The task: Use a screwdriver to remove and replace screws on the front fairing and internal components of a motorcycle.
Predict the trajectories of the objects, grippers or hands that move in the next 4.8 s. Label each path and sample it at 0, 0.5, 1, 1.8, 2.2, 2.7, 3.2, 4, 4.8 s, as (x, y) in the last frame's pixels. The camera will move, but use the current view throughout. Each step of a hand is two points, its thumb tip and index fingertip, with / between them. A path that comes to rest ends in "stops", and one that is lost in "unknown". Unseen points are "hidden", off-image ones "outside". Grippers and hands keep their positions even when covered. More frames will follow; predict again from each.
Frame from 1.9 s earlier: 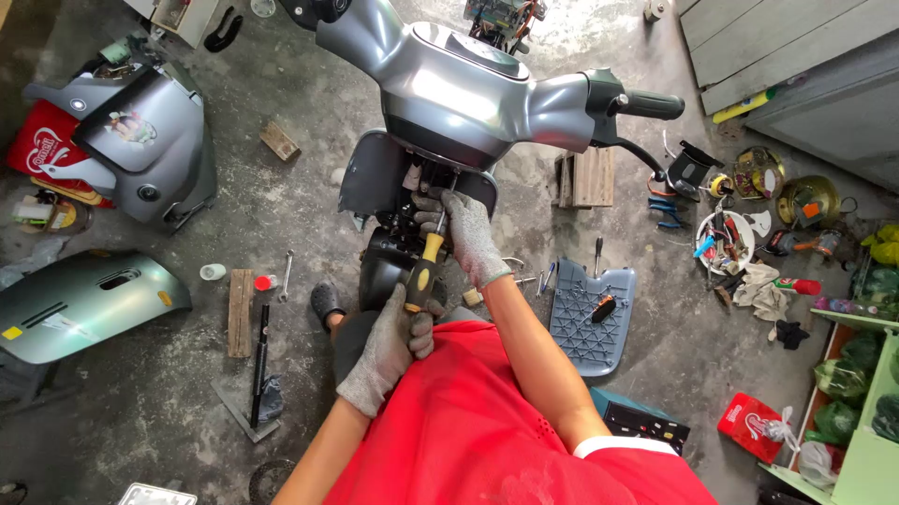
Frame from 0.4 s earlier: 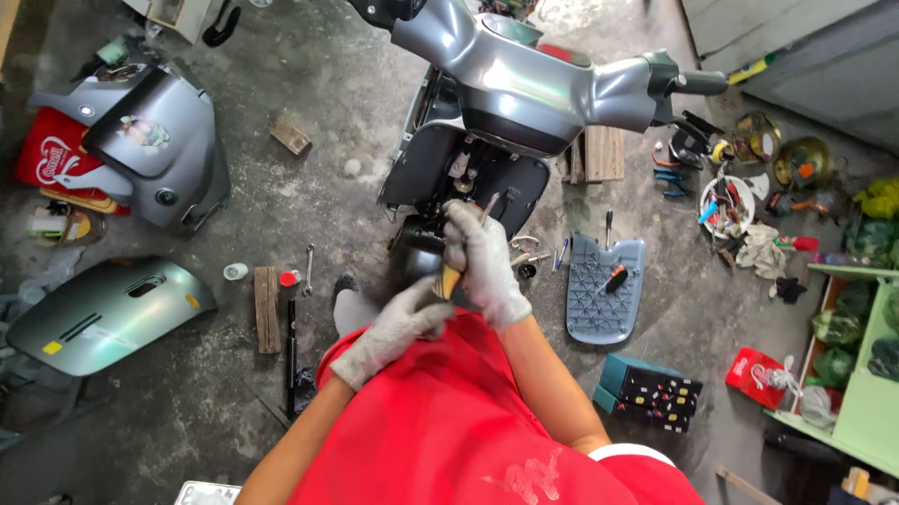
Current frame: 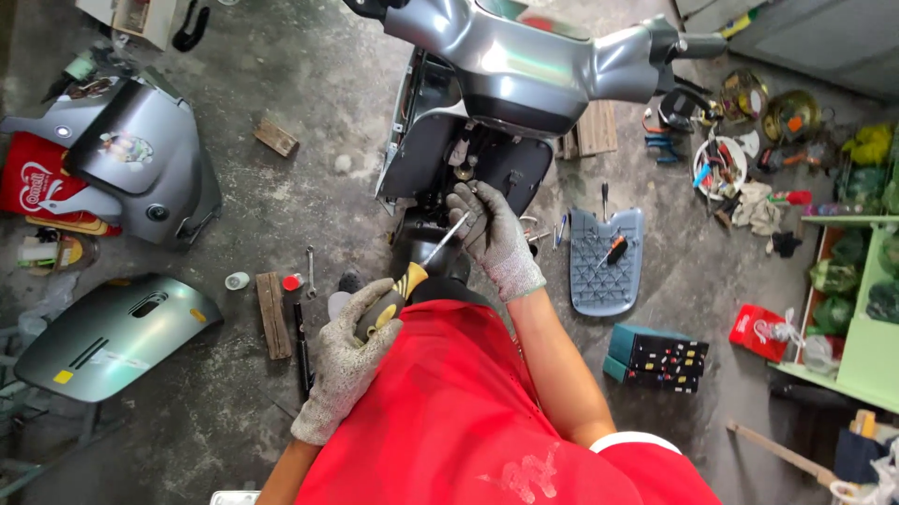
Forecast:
yellow and black screwdriver: (413, 276) (397, 265) (401, 264) (397, 293) (419, 271) (389, 277) (360, 297) (430, 237) (429, 228)
left hand: (399, 326)/(387, 284) (377, 305)/(368, 267) (367, 292)/(373, 267) (346, 306)/(368, 318) unknown
right hand: (483, 184)/(471, 185) (475, 195)/(461, 194) (479, 200)/(467, 200) (467, 248)/(461, 243) (455, 248)/(457, 234) (468, 222)/(456, 214) (432, 218)/(420, 214) (453, 163)/(440, 159) (453, 156)/(456, 146)

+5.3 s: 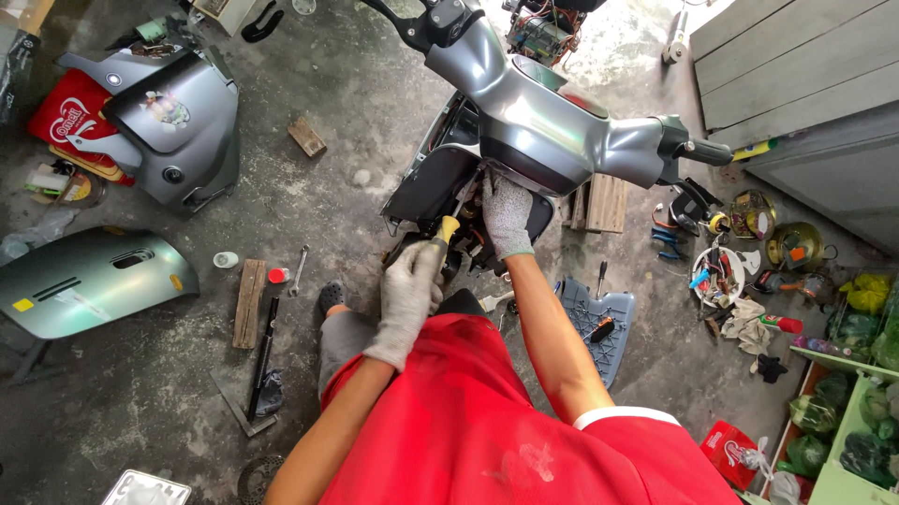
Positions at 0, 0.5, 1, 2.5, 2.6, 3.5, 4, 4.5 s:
left hand: (426, 245)/(433, 247) (401, 239)/(428, 241) (404, 259)/(426, 251) (409, 254)/(430, 257) (409, 256)/(433, 263) (436, 270)/(425, 253) (435, 263)/(426, 246) (412, 259)/(438, 261)

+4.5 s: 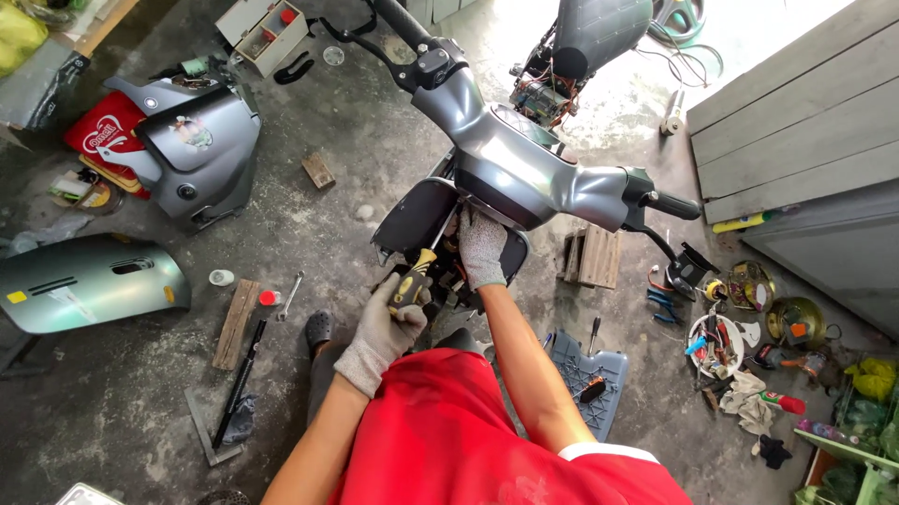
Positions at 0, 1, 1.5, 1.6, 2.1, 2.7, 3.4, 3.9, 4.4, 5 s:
left hand: (389, 274)/(414, 279) (392, 271)/(412, 272) (387, 272)/(410, 273) (400, 272)/(422, 274) (397, 271)/(414, 271) (409, 274)/(409, 266) (414, 279)/(414, 264) (421, 279)/(408, 259) (421, 285)/(404, 259) (409, 277)/(416, 277)

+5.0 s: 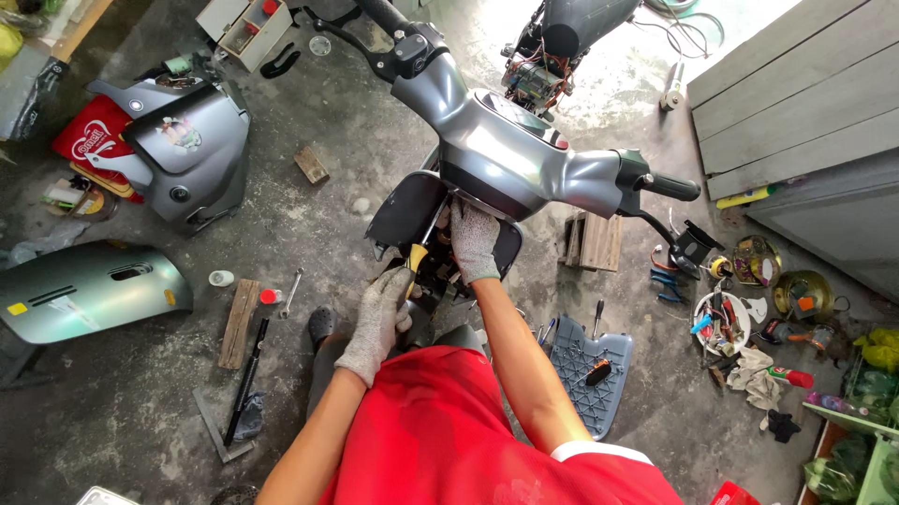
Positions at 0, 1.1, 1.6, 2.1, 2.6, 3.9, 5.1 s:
yellow and black screwdriver: (416, 254) (433, 272) (425, 268) (446, 262) (426, 258) (353, 248) (458, 248)
left hand: (403, 275)/(410, 275) (410, 289)/(419, 294) (407, 283)/(418, 289) (424, 280)/(434, 280) (406, 278)/(421, 284) (334, 264)/(350, 271) (461, 259)/(458, 244)
right hand: (453, 201)/(458, 196) (491, 213)/(503, 204) (480, 207)/(495, 209) (488, 213)/(493, 199) (480, 210)/(492, 197) (481, 194)/(493, 186) (500, 190)/(509, 180)

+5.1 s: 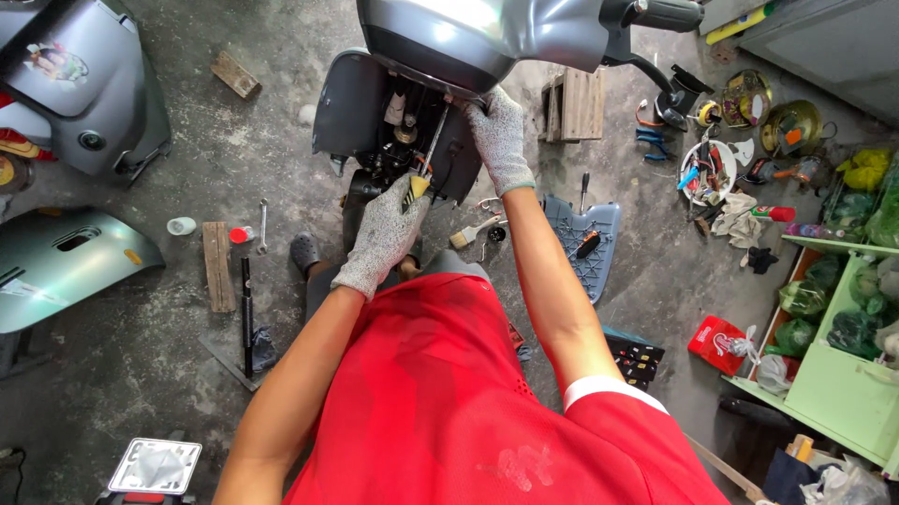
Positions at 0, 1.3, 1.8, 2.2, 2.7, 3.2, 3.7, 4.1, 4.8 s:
yellow and black screwdriver: (419, 185) (424, 185) (421, 192) (429, 176) (406, 192) (386, 206) (370, 214) (384, 217) (409, 223)
left hand: (425, 199)/(418, 178) (384, 196)/(413, 194) (384, 215)/(419, 224) (446, 158)/(435, 144) (449, 106)/(440, 101) (442, 108)/(434, 99) (437, 114)/(430, 115) (437, 119)/(433, 120) (414, 137)/(427, 135)
right hand: (457, 98)/(466, 82) (437, 134)/(425, 138) (438, 134)/(426, 133) (449, 130)/(453, 126) (466, 113)/(466, 95) (464, 113)/(464, 106) (463, 116)/(462, 106) (463, 115)/(461, 96) (437, 103)/(462, 87)

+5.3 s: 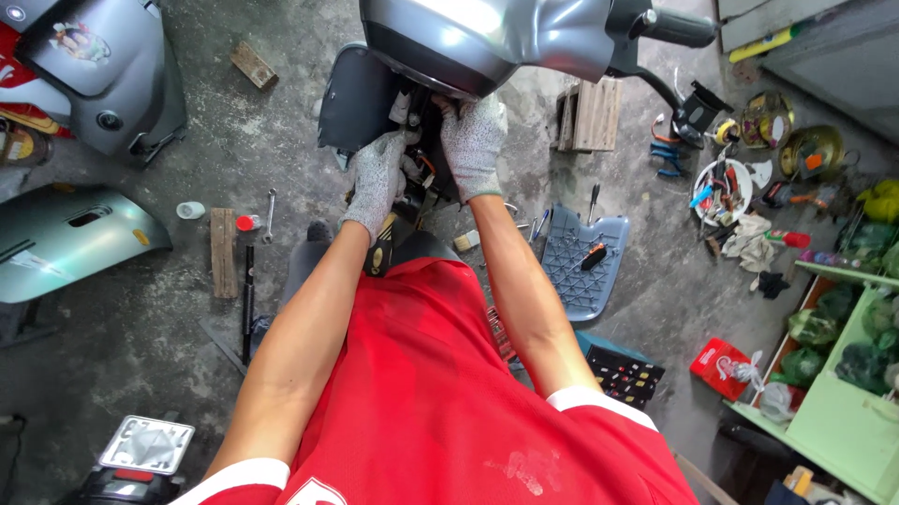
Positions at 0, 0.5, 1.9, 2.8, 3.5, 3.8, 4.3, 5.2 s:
yellow and black screwdriver: (388, 222) (365, 218) (335, 224) (407, 276) (410, 208) (409, 199) stops
left hand: (401, 138)/(416, 136) (383, 132)/(398, 131) (344, 139)/(360, 142) (426, 236)/(440, 245) (405, 223)/(416, 223) (403, 216)/(414, 217) (406, 215)/(409, 205) (394, 240)/(399, 228)
right hand: (438, 99)/(459, 87) (435, 94)/(449, 94) (453, 82)/(475, 66) (460, 192)/(444, 191) (446, 128)/(435, 127) (446, 124)/(438, 119) (433, 126)/(429, 129) (429, 136)/(418, 142)

